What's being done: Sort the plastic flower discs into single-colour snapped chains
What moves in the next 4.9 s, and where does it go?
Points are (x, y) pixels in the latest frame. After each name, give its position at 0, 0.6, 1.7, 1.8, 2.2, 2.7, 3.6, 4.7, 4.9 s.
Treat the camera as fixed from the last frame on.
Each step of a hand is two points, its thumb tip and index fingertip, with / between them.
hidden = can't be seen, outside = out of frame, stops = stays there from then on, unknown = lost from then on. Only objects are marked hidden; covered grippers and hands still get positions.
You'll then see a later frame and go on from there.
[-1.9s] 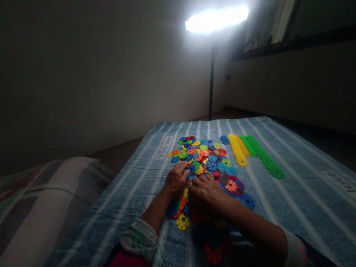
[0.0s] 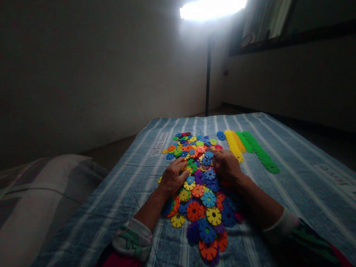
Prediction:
left hand: (188, 171)/(189, 165) (185, 169)/(189, 165) (185, 168)/(188, 165) (185, 168)/(188, 165) (183, 166)/(188, 164) (183, 165)/(187, 162) (184, 166)/(188, 163) (195, 173)/(193, 167) (195, 174)/(192, 167)
right hand: (215, 158)/(215, 161) (214, 160)/(212, 159) (210, 164)/(210, 165) (207, 166)/(207, 168) (191, 186)/(191, 188) (217, 166)/(216, 165) (214, 181)/(207, 175) (240, 199)/(236, 197) (234, 195)/(230, 193)

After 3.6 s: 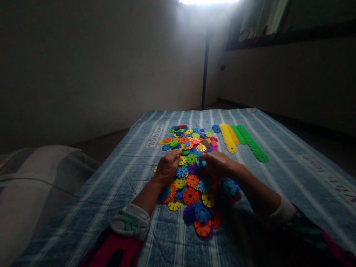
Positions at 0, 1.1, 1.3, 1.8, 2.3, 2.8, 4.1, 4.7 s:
left hand: (179, 156)/(183, 154) (190, 163)/(188, 158) (190, 164)/(187, 158) (189, 164)/(187, 159) (186, 162)/(187, 158) stops
right hand: (208, 170)/(202, 165) (232, 185)/(228, 184) (227, 182)/(223, 181) (216, 176)/(214, 178) (222, 170)/(218, 169) (215, 175)/(215, 177) (205, 171)/(203, 171) (206, 170)/(205, 171)

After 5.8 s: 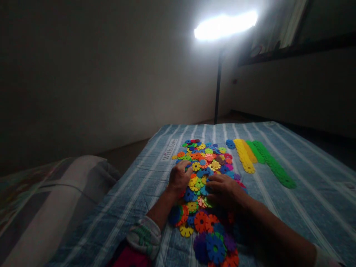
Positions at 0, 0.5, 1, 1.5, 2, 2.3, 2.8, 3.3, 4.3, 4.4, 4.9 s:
left hand: (191, 167)/(193, 164) (208, 166)/(202, 157) (212, 188)/(213, 185) (191, 173)/(196, 171) (214, 166)/(219, 160) (213, 170)/(213, 169) (206, 161)/(207, 159) (219, 166)/(219, 165) (219, 173)/(223, 174) (216, 176)/(218, 178) (192, 167)/(190, 164)
right hand: (208, 197)/(206, 190) (222, 171)/(222, 174) (224, 171)/(222, 175) stops

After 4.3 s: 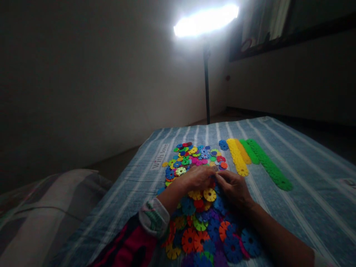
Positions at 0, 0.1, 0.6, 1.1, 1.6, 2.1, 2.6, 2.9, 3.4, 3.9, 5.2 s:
small yellow flower disc: hidden hidden hidden hidden hidden hidden hidden hidden (210, 159) (232, 159) (252, 155)
left hand: (212, 181)/(216, 181) (208, 184)/(210, 186) (183, 176)/(182, 171) (182, 173)/(187, 169) (182, 171)/(185, 167) (181, 170)/(184, 165) (183, 171)/(184, 166) stops
right hand: (217, 176)/(214, 180) (217, 176)/(214, 180) (217, 177)/(214, 181) (217, 178)/(215, 181) (214, 182)/(214, 188) (205, 186)/(204, 182) (208, 167)/(210, 170) (209, 167)/(209, 169) (208, 167)/(209, 167) (226, 158)/(225, 163) (250, 155)/(249, 160)

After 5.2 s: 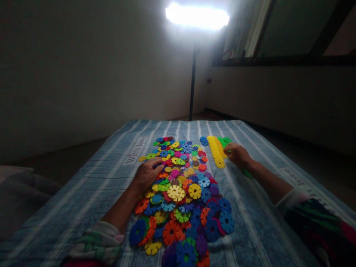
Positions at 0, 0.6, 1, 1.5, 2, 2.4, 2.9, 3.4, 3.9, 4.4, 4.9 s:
small yellow flower disc: hidden hidden (194, 164) (212, 159) (228, 154) (230, 153) hidden hidden hidden hidden hidden
small yellow flower disc: hidden hidden hidden hidden hidden hidden hidden (187, 167) (198, 163) (227, 155) (228, 155)
right hand: (226, 152)/(225, 156) (196, 168)/(200, 169) (196, 166)/(198, 168) unknown

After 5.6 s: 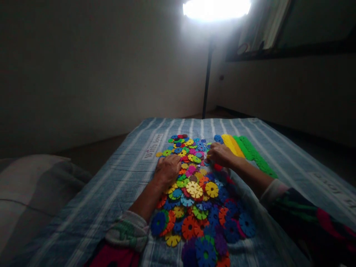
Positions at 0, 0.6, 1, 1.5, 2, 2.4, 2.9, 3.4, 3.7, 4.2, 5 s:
small yellow flower disc: (208, 160) (211, 160) (240, 141) (243, 154) hidden hidden hidden hidden (243, 157) stops
small green flower disc: hidden hidden (210, 145) (210, 145) (210, 145) (210, 145) (209, 146) (227, 143) (252, 148) (252, 150) (250, 157)
right hand: (210, 157)/(211, 160) (211, 156)/(211, 158) (236, 143)/(235, 145) (243, 153)/(240, 154) (234, 152)/(230, 152) (217, 153)/(216, 158) (211, 151)/(210, 153) (226, 146)/(223, 148) (250, 150)/(247, 152) (251, 151)/(247, 152) (206, 160)/(204, 162)

